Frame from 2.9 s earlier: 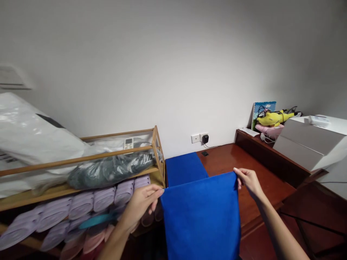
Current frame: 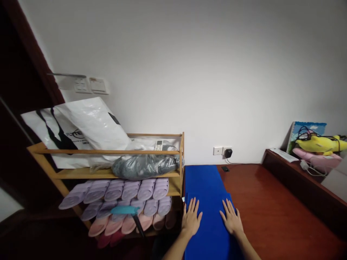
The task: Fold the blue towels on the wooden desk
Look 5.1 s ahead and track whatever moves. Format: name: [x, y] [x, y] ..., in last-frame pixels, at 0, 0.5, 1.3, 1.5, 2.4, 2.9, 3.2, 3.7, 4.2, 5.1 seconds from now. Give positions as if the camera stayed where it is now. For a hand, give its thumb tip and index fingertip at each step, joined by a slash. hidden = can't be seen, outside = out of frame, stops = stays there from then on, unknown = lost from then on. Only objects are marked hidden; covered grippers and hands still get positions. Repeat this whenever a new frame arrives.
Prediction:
blue towel: [211, 227] [216, 259] [218, 259] outside outside [219, 236] [212, 228] [209, 214] stops
blue towel: [204, 180] [210, 208] [211, 211] [211, 211] [211, 211] [211, 211] hidden hidden hidden hidden
left hand: [200, 213]/[199, 200] outside/[203, 246] [190, 242]/[187, 237] [191, 241]/[187, 238] [178, 237]/[174, 236] [185, 202]/[182, 202] [188, 187]/[185, 188] [191, 179]/[191, 179] [198, 215]/[199, 203] [200, 210]/[198, 198]
right hand: [221, 212]/[224, 201] outside/[235, 248] [250, 251]/[253, 250] [251, 254]/[247, 244] [285, 253]/[280, 245] [262, 203]/[261, 199] [243, 188]/[242, 189] [232, 186]/[231, 184] [219, 215]/[221, 203] [221, 209]/[224, 200]

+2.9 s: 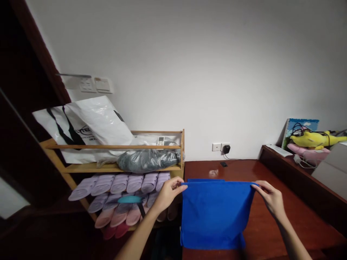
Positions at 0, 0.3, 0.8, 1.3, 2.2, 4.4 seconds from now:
blue towel: [216, 214] [210, 212] [208, 202] [207, 203] [209, 203] [220, 246]
left hand: [187, 186]/[184, 187] [189, 176]/[186, 178] [191, 171]/[191, 172] [198, 204]/[199, 194] [200, 200]/[198, 190] [202, 236]/[201, 219]
right hand: [254, 188]/[254, 185] [238, 178]/[238, 179] [229, 177]/[228, 176] [217, 204]/[219, 194] [219, 200]/[222, 191] unknown

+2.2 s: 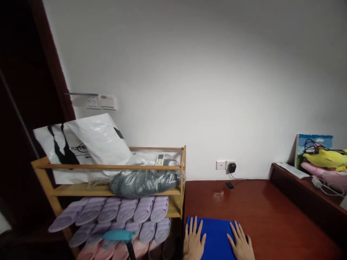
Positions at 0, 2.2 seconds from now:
blue towel: [215, 240] outside
left hand: [204, 235]/[201, 220] outside

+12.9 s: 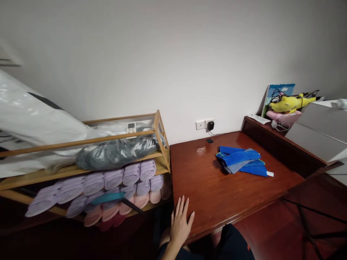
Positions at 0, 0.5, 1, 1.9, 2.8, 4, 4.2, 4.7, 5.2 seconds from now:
blue towel with white tag: hidden hidden [259, 192] [237, 168] [211, 209] [218, 205] [216, 203] [217, 200] [212, 203]
left hand: [190, 213]/[188, 198] [190, 213]/[188, 199] [190, 213]/[188, 199] [188, 214]/[187, 199] [202, 193]/[205, 195] [201, 213]/[199, 198] [209, 210]/[208, 195] [206, 212]/[204, 196] [199, 210]/[197, 196]

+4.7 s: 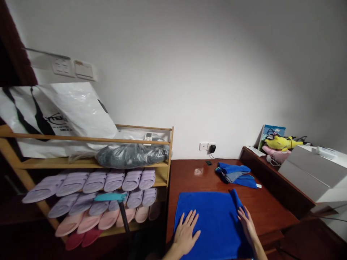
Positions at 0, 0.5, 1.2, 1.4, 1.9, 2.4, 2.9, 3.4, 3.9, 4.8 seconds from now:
blue towel with white tag: [211, 222] [207, 224] [213, 224] [216, 220] [216, 218] [217, 220] [218, 217] [217, 206] stops
left hand: [200, 232]/[200, 214] [194, 229]/[193, 214] [190, 214]/[190, 202] [189, 213]/[189, 200] [189, 213]/[189, 201] [179, 226]/[181, 212] [180, 217]/[181, 204] [185, 210]/[184, 199] [189, 203]/[188, 193] [188, 203]/[187, 192]
right hand: [242, 211]/[241, 205] [225, 216]/[225, 208] [248, 212]/[246, 206] [249, 218]/[250, 209] [248, 216]/[250, 211] [265, 218]/[268, 214] [244, 212]/[248, 208] [243, 197]/[248, 193] [242, 183]/[245, 178] [233, 205]/[239, 198]

